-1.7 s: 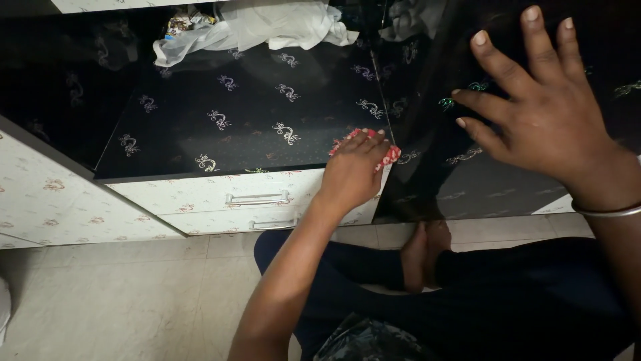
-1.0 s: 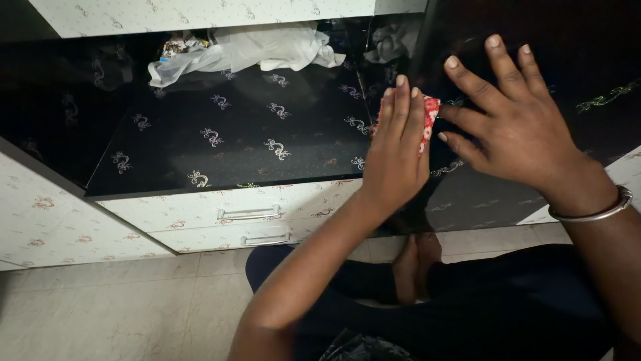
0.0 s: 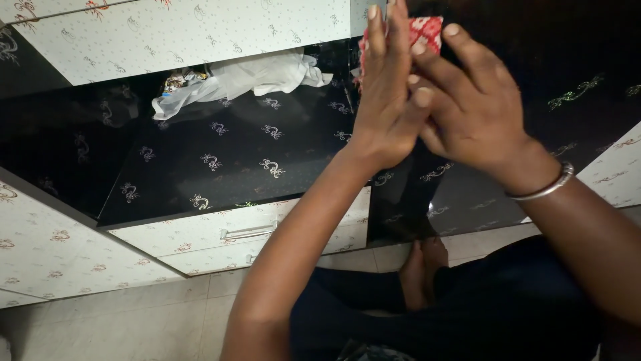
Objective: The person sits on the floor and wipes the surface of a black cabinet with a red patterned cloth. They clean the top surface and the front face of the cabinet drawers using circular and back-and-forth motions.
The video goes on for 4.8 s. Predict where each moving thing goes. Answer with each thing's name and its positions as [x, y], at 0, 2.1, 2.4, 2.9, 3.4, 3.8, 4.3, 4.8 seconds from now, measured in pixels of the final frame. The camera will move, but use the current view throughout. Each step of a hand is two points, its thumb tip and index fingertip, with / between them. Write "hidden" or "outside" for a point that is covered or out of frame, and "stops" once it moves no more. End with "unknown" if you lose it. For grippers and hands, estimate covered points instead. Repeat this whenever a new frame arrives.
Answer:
red patterned cloth: [413, 40] hidden outside outside [411, 73] [407, 93] [413, 100] [439, 52]
left hand: [431, 94]/[392, 19] [347, 151]/[334, 139] stops
right hand: [413, 100]/[414, 75] outside outside [384, 34]/[376, 15] [382, 124]/[368, 106] [396, 126]/[367, 118] [415, 122]/[405, 91] [439, 83]/[450, 29]

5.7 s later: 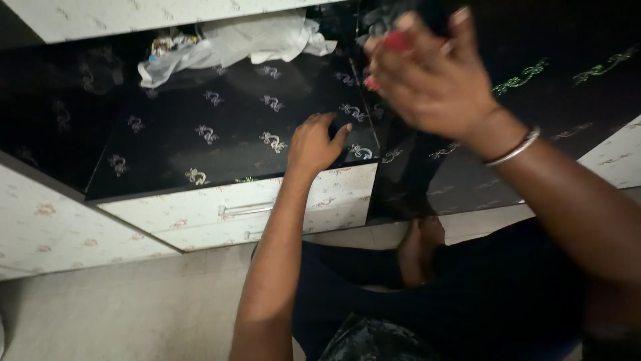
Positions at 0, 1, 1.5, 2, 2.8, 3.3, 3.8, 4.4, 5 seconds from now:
red patterned cloth: [395, 50] [354, 105] [359, 137] [347, 112] [364, 135] [323, 147] [242, 154] [373, 144] [386, 111]
left hand: [348, 126]/[334, 116] [318, 100]/[313, 97] [337, 108]/[326, 103] [365, 128]/[355, 105] [373, 154]/[374, 132] [332, 162]/[328, 144] [260, 164]/[252, 147] [387, 165]/[387, 141] [366, 113]/[371, 95]
right hand: [385, 92]/[377, 69] [359, 132]/[339, 111] [381, 114]/[372, 92] [474, 81]/[484, 24] [477, 91]/[480, 29] [479, 91]/[487, 37] [478, 92]/[490, 36] [480, 90]/[494, 34] [475, 90]/[487, 34]

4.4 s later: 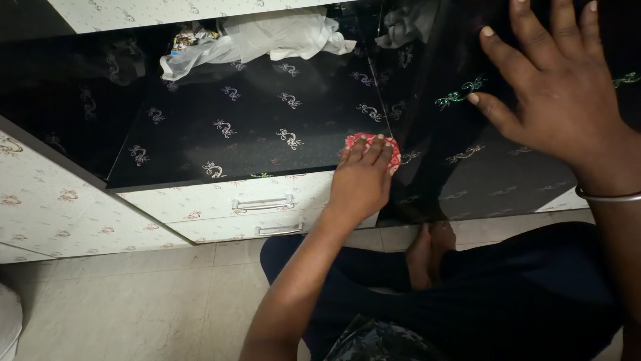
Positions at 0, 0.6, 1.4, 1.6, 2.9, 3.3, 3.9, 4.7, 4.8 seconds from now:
red patterned cloth: [373, 149] [385, 118] [418, 144] [423, 129] [442, 67] [490, 0] outside [446, 42] [412, 86]
left hand: [387, 170]/[388, 146] [367, 118]/[374, 101] [403, 161]/[418, 151] [405, 146]/[417, 132] [322, 138]/[306, 128] stops
right hand: [482, 100]/[498, 46] [476, 100]/[491, 45] [477, 102]/[488, 44] [476, 104]/[485, 43] [445, 82]/[464, 55] [506, 16]/outside outside [444, 64]/[464, 5] [413, 108]/[418, 54]

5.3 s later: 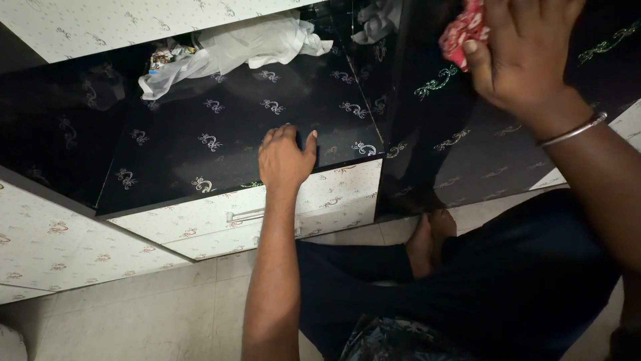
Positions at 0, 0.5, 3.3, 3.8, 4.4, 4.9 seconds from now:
red patterned cloth: [465, 34] [408, 90] [221, 144] [329, 117] [329, 128] [317, 138]
right hand: [463, 52]/outside [418, 114]/[408, 65] [206, 156]/[216, 128] [312, 124]/[325, 102] [315, 137]/[325, 114] [302, 141]/[311, 109]

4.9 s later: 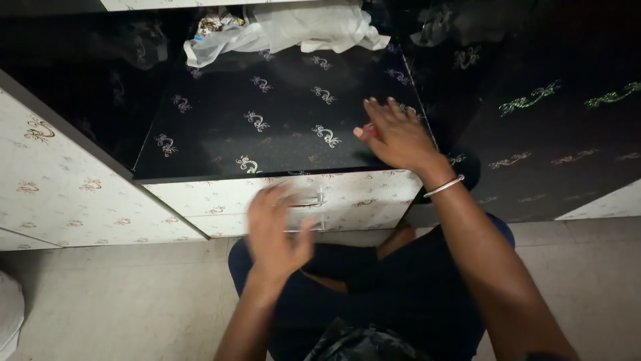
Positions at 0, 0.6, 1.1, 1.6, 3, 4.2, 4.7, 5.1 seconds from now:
red patterned cloth: [372, 129] [385, 93] [376, 66] [258, 91] [399, 142] [404, 148] [347, 151] [295, 154]
left hand: [306, 218]/[285, 196] [406, 118]/[399, 103] [375, 78]/[372, 61] [259, 103]/[255, 96] [398, 159]/[407, 139] [407, 172]/[409, 150] [355, 175]/[354, 152] [305, 177]/[300, 153]
right hand: [359, 130]/[369, 100] [428, 193]/[416, 196] [385, 231]/[386, 229] [377, 230]/[377, 229] [412, 201]/[424, 186] [374, 235]/[374, 225] [372, 236]/[372, 225] [387, 212]/[385, 207]

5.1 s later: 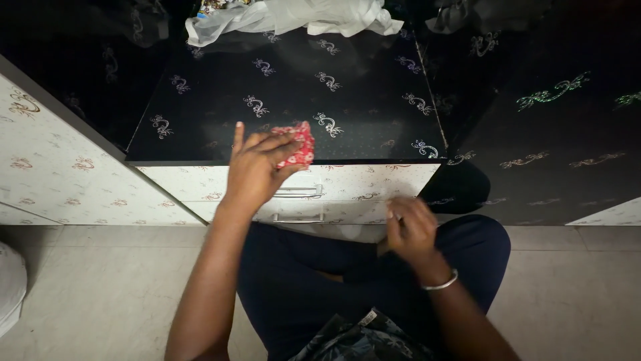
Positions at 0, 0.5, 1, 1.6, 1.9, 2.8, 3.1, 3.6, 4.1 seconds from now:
red patterned cloth: [294, 145] [292, 147] [368, 126] [404, 132] [410, 124] [423, 105] [425, 97] [381, 101] [327, 116]
left hand: [304, 170]/[299, 145] [307, 172]/[295, 143] [377, 144]/[371, 120] [336, 129]/[338, 100] [317, 127]/[308, 105] [316, 127]/[307, 107] [317, 127]/[308, 107] [314, 126]/[304, 105] [303, 106]/[294, 90]
right hand: [390, 209]/[388, 204] [374, 170]/[386, 145] [382, 172]/[391, 146] [356, 152]/[363, 126] [360, 123]/[370, 98] [367, 117]/[385, 94] [363, 97]/[380, 76] [361, 107]/[383, 84] [306, 150]/[302, 125]

